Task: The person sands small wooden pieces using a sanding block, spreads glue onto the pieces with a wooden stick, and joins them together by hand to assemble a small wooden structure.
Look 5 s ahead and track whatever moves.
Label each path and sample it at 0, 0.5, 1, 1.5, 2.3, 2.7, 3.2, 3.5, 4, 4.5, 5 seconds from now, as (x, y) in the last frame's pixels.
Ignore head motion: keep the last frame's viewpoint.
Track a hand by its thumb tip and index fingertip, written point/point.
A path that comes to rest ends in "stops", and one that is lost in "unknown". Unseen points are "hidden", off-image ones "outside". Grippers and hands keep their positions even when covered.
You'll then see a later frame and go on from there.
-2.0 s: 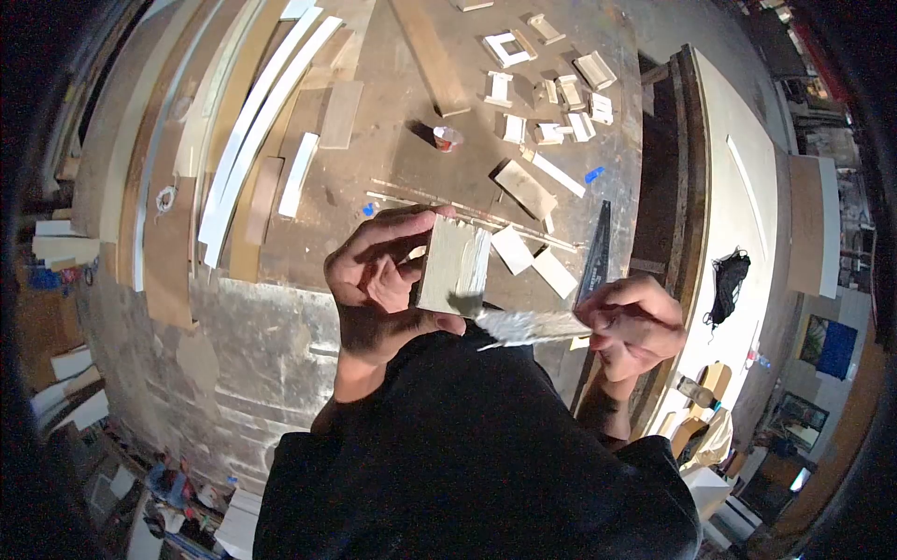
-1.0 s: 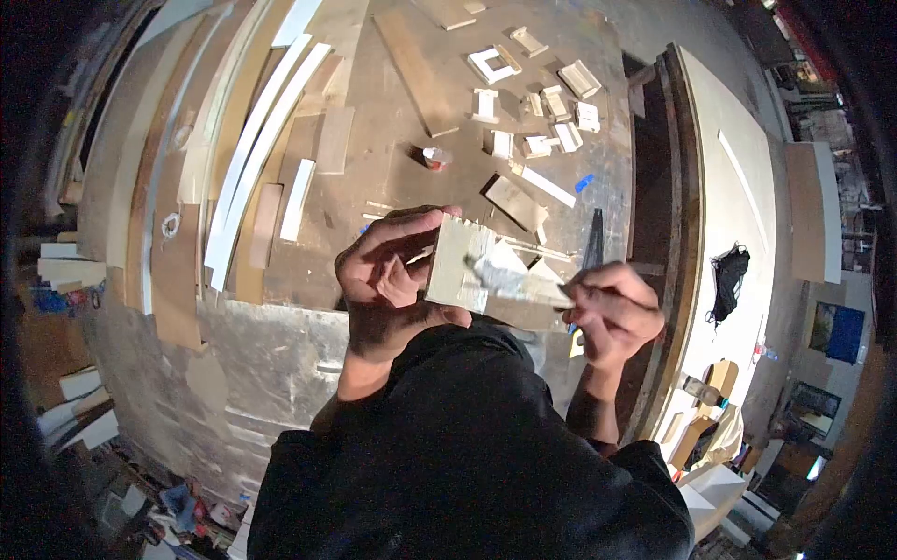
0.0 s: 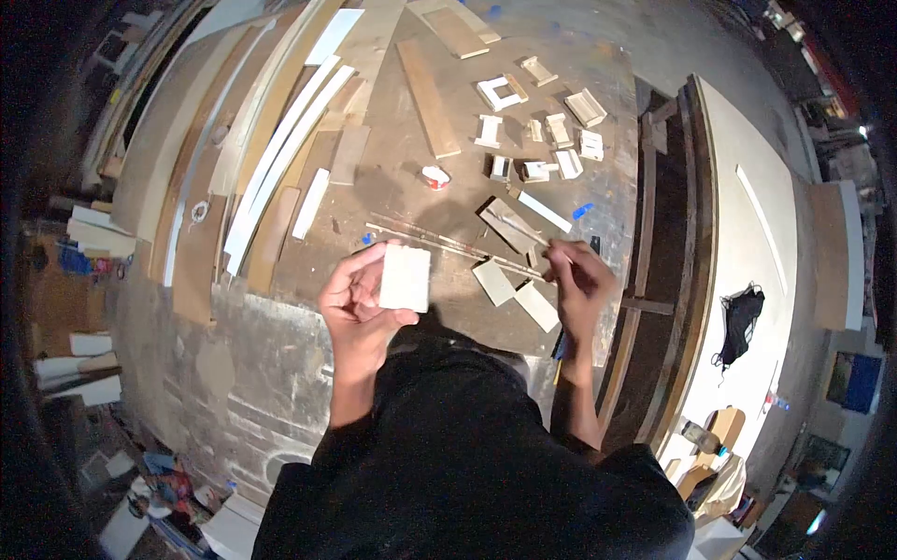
small square plywood piece: (405, 277) (313, 280) (279, 239) (342, 271) (399, 321) (376, 316) (422, 267) (438, 269) (470, 285) (478, 285) (478, 287)
glue-tipped wooden stick: (526, 230) (444, 176) (439, 173) stops
left hand: (420, 314)/(380, 247) (320, 305)/(298, 260) (260, 258)/(289, 220) (308, 261)/(380, 230) (378, 308)/(429, 307) (353, 302)/(405, 294) (326, 280)/(333, 232) (361, 295)/(363, 264) (409, 315)/(422, 302) (419, 320)/(427, 306) (418, 319)/(423, 304)
right hand: (554, 255)/(552, 249) (451, 180)/(452, 176) (434, 177)/(444, 170) (357, 297)/(342, 249) (414, 345)/(393, 302) (391, 337)/(371, 298) (422, 287)/(428, 253) (436, 289)/(447, 261) (470, 298)/(477, 277) (481, 299)/(485, 279) (482, 300)/(486, 280)

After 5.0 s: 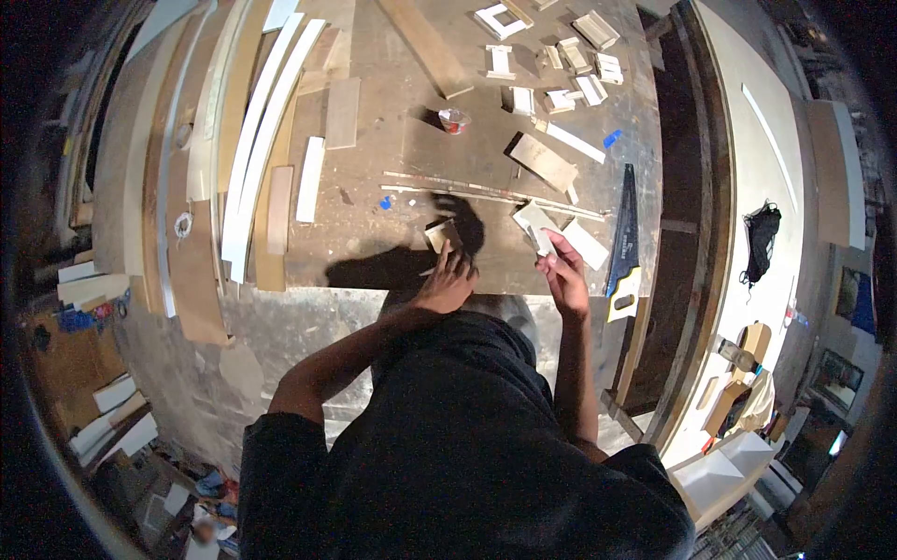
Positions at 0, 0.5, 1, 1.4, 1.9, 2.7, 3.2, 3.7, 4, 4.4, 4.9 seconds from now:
small square plywood piece: (541, 241) (478, 257) (470, 245) (471, 238) (489, 221) (591, 221) (597, 217) (597, 215) (601, 221) (609, 220) (614, 196)
L-shaped plywood assembly: (443, 235) (443, 235) (443, 235) (445, 232) (444, 233) (497, 217) (527, 216) (528, 215) (533, 218) (541, 219) (543, 202)
left hand: (469, 284)/(471, 265) (415, 251)/(421, 205) (426, 237)/(452, 200) (431, 240)/(449, 214) (441, 249)/(445, 202) (522, 253)/(500, 157) (548, 262)/(511, 129) (551, 265)/(497, 123) (557, 270)/(498, 127) (571, 274)/(501, 126) (578, 256)/(489, 109)
right hand: (550, 256)/(546, 231) (471, 271)/(489, 252) (465, 253)/(480, 241) (465, 249)/(479, 236) (490, 232)/(498, 206) (587, 268)/(604, 184) (579, 263)/(596, 169) (580, 264)/(615, 176) (582, 269)/(609, 201) (592, 265)/(618, 206) (618, 254)/(613, 192)

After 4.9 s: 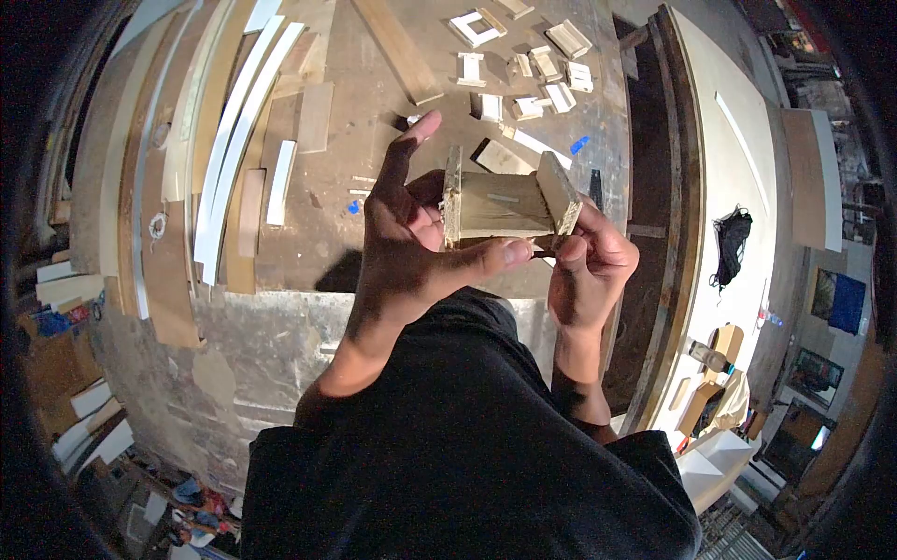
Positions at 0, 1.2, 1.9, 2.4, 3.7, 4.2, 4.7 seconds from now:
small square plywood piece: (559, 195) (570, 193) (568, 188) (579, 186) (586, 187) (583, 175) (592, 166)
L-shaped plywood assembly: (495, 203) (504, 205) (502, 197) (508, 197) (517, 202) (516, 192) (536, 192)
left hand: (521, 251)/(442, 115) (534, 256)/(436, 99) (537, 249)/(436, 95) (543, 245)/(424, 90) (548, 250)/(407, 77) (554, 239)/(398, 77) (576, 232)/(425, 105)
right hand: (562, 249)/(560, 191) (571, 243)/(572, 189) (584, 243)/(573, 190) (575, 235)/(575, 195) (539, 266)/(580, 189) (517, 259)/(594, 176) (525, 219)/(600, 172)

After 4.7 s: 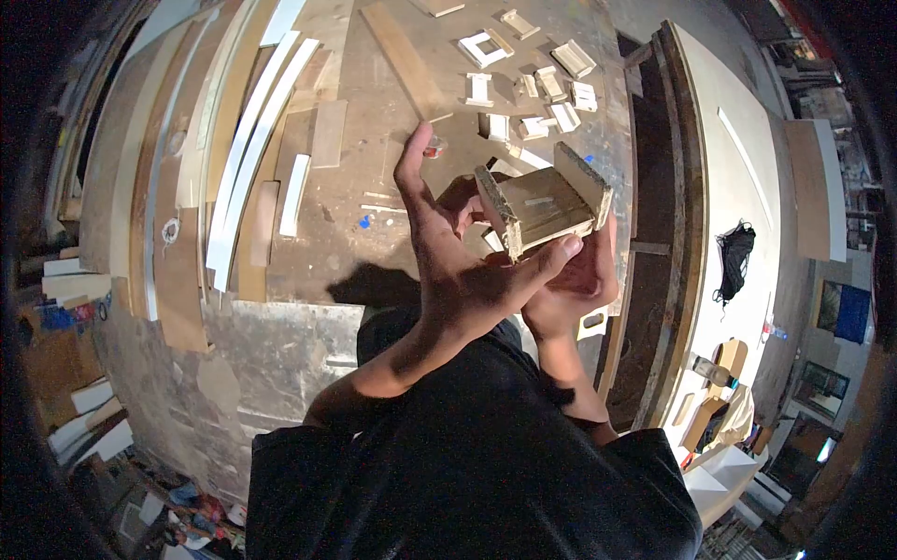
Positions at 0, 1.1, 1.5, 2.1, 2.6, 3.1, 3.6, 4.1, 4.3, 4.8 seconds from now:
small square plywood piece: (584, 185) (565, 187) (579, 206) (591, 206) (596, 208) (573, 201) (585, 219) (568, 225) (571, 213) (576, 232)
L-shaped plywood assembly: (534, 209) (588, 258) (618, 256) (630, 254) (634, 258) (611, 266) (625, 272) (605, 283) (609, 268) (625, 259)
left hand: (569, 243)/(437, 130) (565, 350)/(487, 113) (579, 334)/(559, 187) (584, 322)/(567, 200) (588, 319)/(575, 191) (596, 323)/(563, 182) (589, 359)/(568, 197) (587, 360)/(569, 187) (580, 347)/(560, 185) (569, 322)/(573, 168)
right hand: (525, 233)/(594, 190) (615, 307)/(560, 191) (671, 295)/(575, 197) (667, 278)/(570, 196) (666, 275)/(584, 207) (670, 303)/(583, 205) (654, 306)/(585, 216) (642, 325)/(570, 214) (664, 301)/(580, 206) (688, 278)/(583, 212)

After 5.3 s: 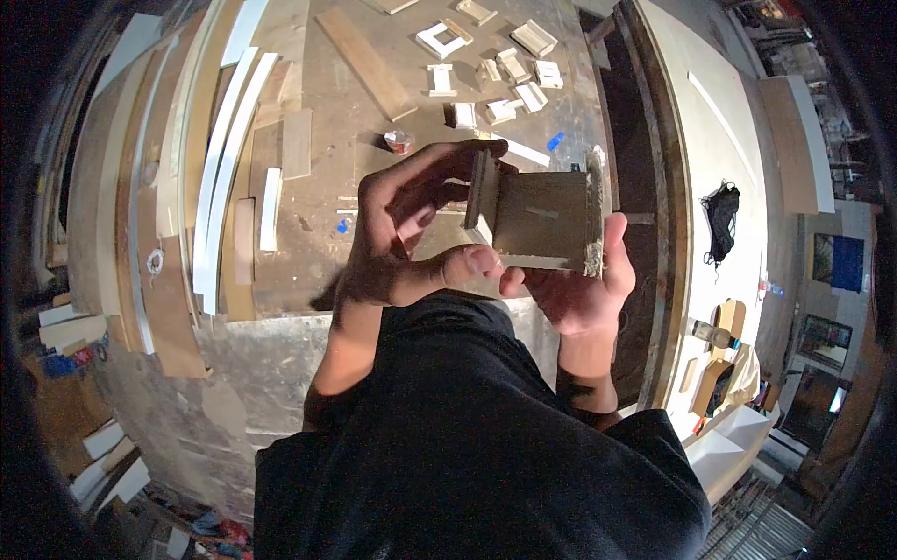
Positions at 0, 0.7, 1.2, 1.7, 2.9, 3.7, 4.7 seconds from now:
small square plywood piece: (482, 196) (465, 200) (472, 238) (407, 253) (295, 255) (288, 186) (242, 167)
glue-tipped wooden stick: (402, 139) (402, 139) (402, 139) (402, 139) (402, 139) (396, 132) (316, 179)
L-shaped plywood assembly: (551, 218) (556, 238) (598, 254) (529, 253) (449, 251) stops
left hand: (493, 269)/(485, 144) (469, 260)/(475, 143) (468, 332)/(481, 164) (394, 325)/(424, 177) (276, 317)/(309, 196) (295, 217)/(281, 159) (294, 205)/(196, 150)
right hand: (640, 220)/(522, 190) (562, 333)/(549, 187) (687, 296)/(567, 209) (504, 305)/(528, 212) (448, 263)/(464, 233) (404, 140)/(406, 129) (353, 238)/(388, 196)

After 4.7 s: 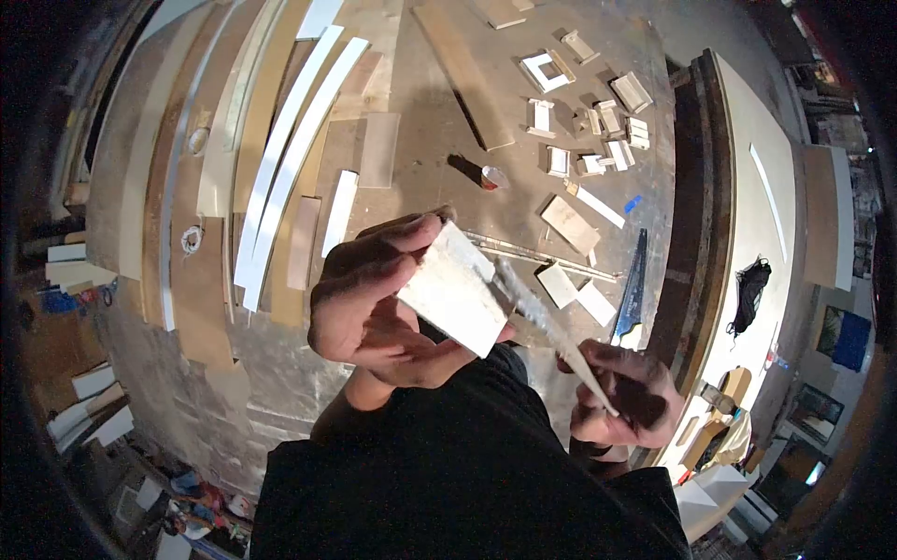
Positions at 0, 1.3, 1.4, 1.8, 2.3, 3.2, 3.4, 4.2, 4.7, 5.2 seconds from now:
small square plywood piece: (455, 287) (554, 436) (561, 439) (576, 424) (573, 408) (544, 380) (574, 405) (577, 396) (564, 410) (566, 430)
glue-tipped wooden stick: (554, 332) (618, 509) (648, 484) (658, 486) (642, 503) (654, 503) (633, 527) (647, 496) (658, 505) (637, 508)
left hand: (501, 335)/(395, 256) (564, 471)/(508, 430) (580, 464)/(528, 427) (583, 444)/(557, 427) (582, 431)/(548, 401) (540, 409)/(497, 328) (572, 424)/(545, 380) (577, 415)/(549, 369) (564, 420)/(532, 382) (573, 450)/(533, 399)
right hand: (583, 401)/(606, 356) (623, 489)/(630, 478) (632, 472)/(643, 462) (649, 461)/(653, 437) (636, 463)/(629, 463) (623, 474)/(632, 443) (624, 469)/(634, 452) (615, 442)/(623, 440) (623, 440)/(631, 440) (620, 466)/(628, 464)

